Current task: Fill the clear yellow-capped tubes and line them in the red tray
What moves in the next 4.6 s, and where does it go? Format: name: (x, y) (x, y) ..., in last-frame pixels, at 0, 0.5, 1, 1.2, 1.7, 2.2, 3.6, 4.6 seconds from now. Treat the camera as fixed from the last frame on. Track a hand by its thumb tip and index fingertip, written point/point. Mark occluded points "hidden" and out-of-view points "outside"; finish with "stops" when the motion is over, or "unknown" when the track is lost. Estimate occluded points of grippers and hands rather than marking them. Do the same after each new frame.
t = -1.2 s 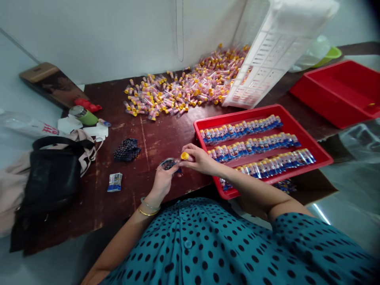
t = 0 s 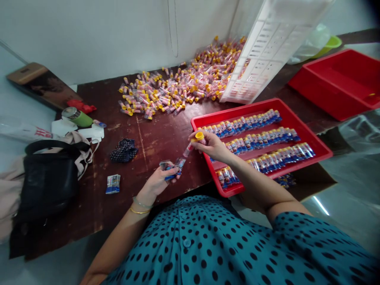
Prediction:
stack of blue label sleeves: (168, 169) (170, 170) (170, 170) (169, 170) (169, 170) (176, 169) (182, 162) (174, 159)
clear yellow-capped tube: (188, 150) (190, 149) (190, 170) (194, 150) (188, 154) (190, 162) (191, 167) hidden
clear yellow-capped tube: (200, 138) (202, 136) (191, 157) (204, 136) (200, 138) (201, 149) (206, 157) (218, 128)
blue label sleeve: (180, 163) (183, 165) (182, 167) (184, 165) (183, 169) (187, 170) (190, 171) hidden
left hand: (179, 170)/(174, 169) (180, 173)/(175, 170) (181, 170)/(176, 171) (181, 171)/(177, 172) (181, 178)/(176, 174) (187, 173)/(186, 171) (193, 165)/(190, 161) (188, 159)/(184, 160)
right hand: (191, 146)/(190, 141) (192, 143)/(190, 141) (187, 161)/(189, 161) (193, 143)/(195, 145) (189, 145)/(189, 146) (190, 154)/(194, 155) (195, 163)/(193, 159) (212, 132)/(214, 134)

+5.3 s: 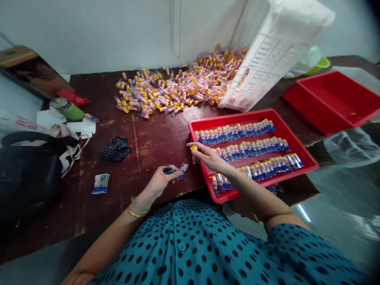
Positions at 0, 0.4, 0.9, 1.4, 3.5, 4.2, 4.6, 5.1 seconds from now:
stack of blue label sleeves: (169, 170) (170, 170) (173, 170) (178, 170) (144, 175) (151, 162) (157, 168) (161, 169)
clear yellow-capped tube: (194, 149) (194, 152) (196, 152) (191, 164) hidden hidden hidden hidden
clear yellow-capped tube: hidden hidden hidden hidden hidden (168, 157) (175, 149) (180, 151)
left hand: (183, 172)/(180, 174) (186, 177)/(178, 175) (188, 177)/(181, 177) (189, 173)/(188, 172) (152, 166)/(156, 175) (167, 162)/(163, 159) (170, 168)/(168, 171) (176, 173)/(170, 174)
right hand: (190, 154)/(186, 148) (197, 149)/(196, 142) (200, 147)/(199, 143) (191, 158)/(194, 156) unknown

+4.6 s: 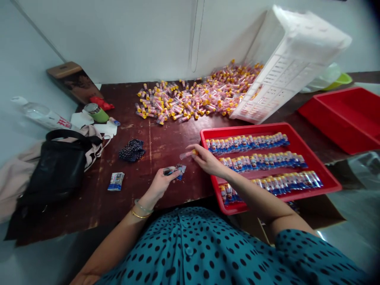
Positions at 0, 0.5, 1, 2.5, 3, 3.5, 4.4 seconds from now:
stack of blue label sleeves: (170, 171) (174, 172) (181, 170) (183, 171) (177, 173) (166, 165) (173, 173)
clear yellow-capped tube: (188, 154) (193, 156) (190, 169) (262, 138) hidden hidden hidden
clear yellow-capped tube: hidden hidden hidden hidden hidden (189, 127) (186, 164)
blue label sleeve: (180, 172) (185, 172) (188, 176) hidden hidden hidden hidden
left hand: (182, 172)/(179, 174) (188, 177)/(182, 178) (191, 170)/(191, 170) (192, 171)/(191, 168) (187, 170)/(187, 172) (173, 160)/(174, 163) (185, 174)/(183, 175)
right hand: (191, 155)/(187, 153) (199, 149)/(194, 147) (194, 164)/(193, 163) (253, 136)/(255, 131) (200, 116)/(199, 115) (191, 123)/(188, 125) (188, 162)/(187, 163)

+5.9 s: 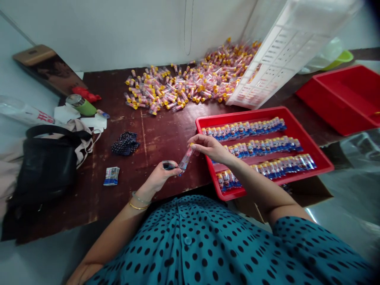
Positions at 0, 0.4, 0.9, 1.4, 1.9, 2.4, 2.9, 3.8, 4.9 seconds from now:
stack of blue label sleeves: (169, 165) (178, 165) (180, 161) (175, 162) (168, 155) (159, 154) (154, 154) (162, 155) (174, 158)
clear yellow-capped tube: (188, 154) (189, 165) (191, 165) (259, 122) hidden hidden hidden hidden hidden
clear yellow-capped tube: hidden hidden hidden hidden hidden hidden hidden (179, 148) (189, 148)
left hand: (184, 172)/(179, 171) (189, 166)/(189, 164) (190, 162)/(190, 161) (183, 157)/(184, 156) (176, 150)/(177, 152) (165, 147)/(169, 151) (159, 148)/(163, 152) (174, 155)/(172, 152) (187, 161)/(185, 160)
right hand: (191, 147)/(190, 144) (191, 160)/(189, 158) (193, 162)/(191, 158) (255, 116)/(258, 113) (228, 99)/(229, 99) (190, 115)/(190, 113) (157, 130)/(155, 126) (176, 150)/(177, 152) (191, 144)/(193, 140)

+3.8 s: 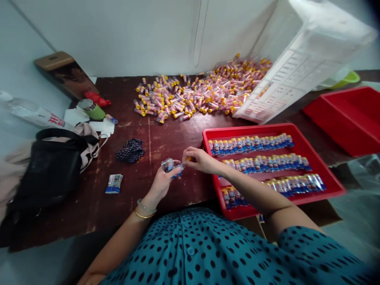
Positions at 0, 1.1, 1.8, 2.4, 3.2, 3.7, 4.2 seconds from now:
stack of blue label sleeves: (169, 166) (182, 170) (190, 171) (188, 171) (170, 169) (149, 162) (159, 152)
clear yellow-capped tube: (186, 160) (198, 163) (200, 174) (214, 161) hidden hidden hidden
blue label sleeve: hidden (192, 173) (198, 180) (212, 164) hidden hidden hidden
left hand: (182, 167)/(179, 163) (194, 175)/(192, 173) (202, 174)/(201, 173) (199, 166)/(199, 166) (178, 163)/(179, 168) (154, 155)/(158, 159) (161, 146)/(163, 146)
right hand: (183, 162)/(184, 165) (200, 158)/(202, 154) (204, 172)/(202, 171) (222, 153)/(219, 151) (218, 104)/(217, 104) (143, 106)/(148, 98) (168, 135)/(166, 127)

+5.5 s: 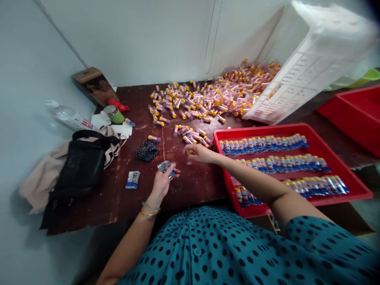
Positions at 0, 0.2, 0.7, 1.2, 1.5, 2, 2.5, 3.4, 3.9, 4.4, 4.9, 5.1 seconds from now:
stack of blue label sleeves: (166, 168) (177, 166) (181, 170) (193, 168) (202, 169) (209, 168) (212, 166) (206, 164) (201, 160) (198, 166) stops
clear yellow-capped tube: (189, 155) (193, 161) (208, 153) (210, 159) (214, 164) (219, 167) (222, 167) hidden hidden hidden hidden hidden
clear yellow-capped tube: hidden hidden hidden hidden hidden hidden hidden hidden (220, 159) (225, 151) (220, 157) (221, 161)
blue label sleeve: hidden hidden (193, 169) (204, 168) (208, 174) (215, 174) (220, 172) hidden hidden hidden hidden hidden
left hand: (176, 165)/(174, 166) (187, 165)/(186, 165) (194, 174)/(188, 172) (206, 172)/(202, 171) (213, 170)/(212, 170) (221, 169)/(219, 169) (221, 167)/(220, 167) (217, 163)/(214, 164) (214, 162)/(210, 159) (211, 171)/(204, 168) (215, 172)/(211, 172) (214, 169)/(210, 170)
right hand: (187, 157)/(183, 156) (188, 164)/(188, 164) (212, 146)/(208, 147) (210, 155)/(213, 153) (216, 162)/(219, 161) (221, 167)/(220, 164) (224, 164)/(222, 164) (261, 138)/(258, 134) (214, 160)/(215, 161) (230, 150)/(228, 147) (221, 162)/(219, 161) (220, 163)/(219, 164)

